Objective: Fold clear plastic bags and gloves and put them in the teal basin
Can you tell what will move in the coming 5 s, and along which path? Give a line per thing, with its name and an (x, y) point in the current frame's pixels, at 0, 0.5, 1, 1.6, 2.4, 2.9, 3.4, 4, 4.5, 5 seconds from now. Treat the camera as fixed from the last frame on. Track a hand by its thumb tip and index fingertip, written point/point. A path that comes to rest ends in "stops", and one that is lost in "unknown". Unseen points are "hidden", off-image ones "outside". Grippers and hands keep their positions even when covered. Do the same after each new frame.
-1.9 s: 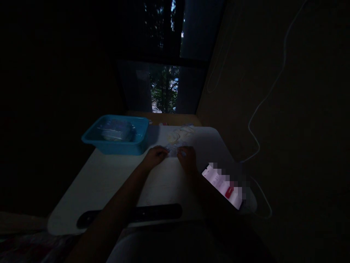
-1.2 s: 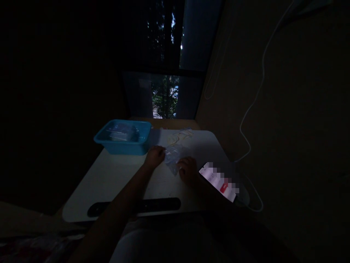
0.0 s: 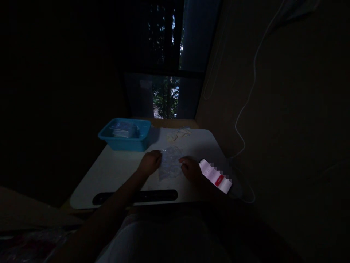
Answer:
clear plastic glove: (170, 162) (172, 161) (170, 163) (172, 164) (169, 153) (168, 156) (164, 161) (166, 166) (165, 169) (163, 171)
left hand: (161, 158)/(163, 157) (163, 161)/(166, 154) (159, 154)/(160, 153) (162, 158)/(163, 159) (156, 154)/(157, 149) (151, 154)/(151, 145) (148, 153)/(150, 150) (150, 183)/(153, 172) (145, 181)/(147, 170) (145, 184)/(148, 172)
right hand: (184, 165)/(177, 161) (185, 159)/(183, 161) (181, 166)/(181, 168) (176, 141)/(180, 150) (177, 135)/(176, 134) (182, 154)/(180, 153) (178, 164)/(177, 165) (184, 169)/(180, 170) (191, 170)/(190, 163) (184, 172)/(182, 168)

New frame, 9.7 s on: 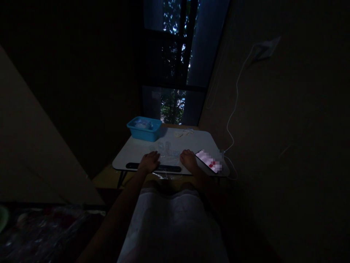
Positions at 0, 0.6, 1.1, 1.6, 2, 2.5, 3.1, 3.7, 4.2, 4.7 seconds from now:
left hand: (158, 162)/(160, 155) (158, 162)/(160, 155) (159, 162)/(160, 154) (159, 161)/(159, 154) (152, 155)/(154, 150) (155, 156)/(155, 152) stops
right hand: (181, 156)/(181, 157) (181, 153)/(180, 154) (180, 148)/(177, 141) (188, 158)/(185, 153) (188, 158)/(188, 154) (189, 158)/(188, 155) (190, 157)/(188, 156) stops

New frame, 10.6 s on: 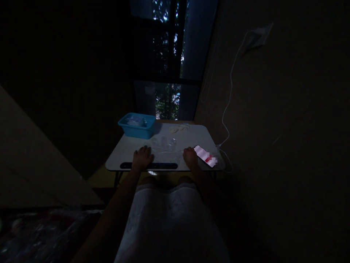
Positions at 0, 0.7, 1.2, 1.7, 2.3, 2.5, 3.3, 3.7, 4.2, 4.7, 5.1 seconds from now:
right hand: (186, 152)/(185, 153) (186, 153)/(185, 153) (186, 152)/(185, 153) (185, 153)/(185, 153) (183, 148)/(182, 148) (182, 145)/(180, 144) (177, 145)/(174, 145) (178, 153)/(177, 153) stops

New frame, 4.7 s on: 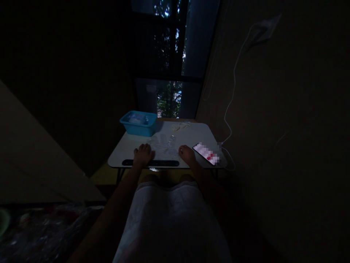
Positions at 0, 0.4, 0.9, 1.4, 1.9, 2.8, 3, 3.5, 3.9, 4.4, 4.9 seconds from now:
right hand: (180, 151)/(179, 150) (181, 150)/(179, 150) (181, 150)/(179, 150) (181, 150)/(180, 150) (181, 151)/(179, 149) (174, 169)/(170, 164) (173, 163)/(173, 163) (173, 149)/(170, 150) (172, 133)/(169, 133) (174, 142)/(174, 140) (176, 148)/(175, 143)

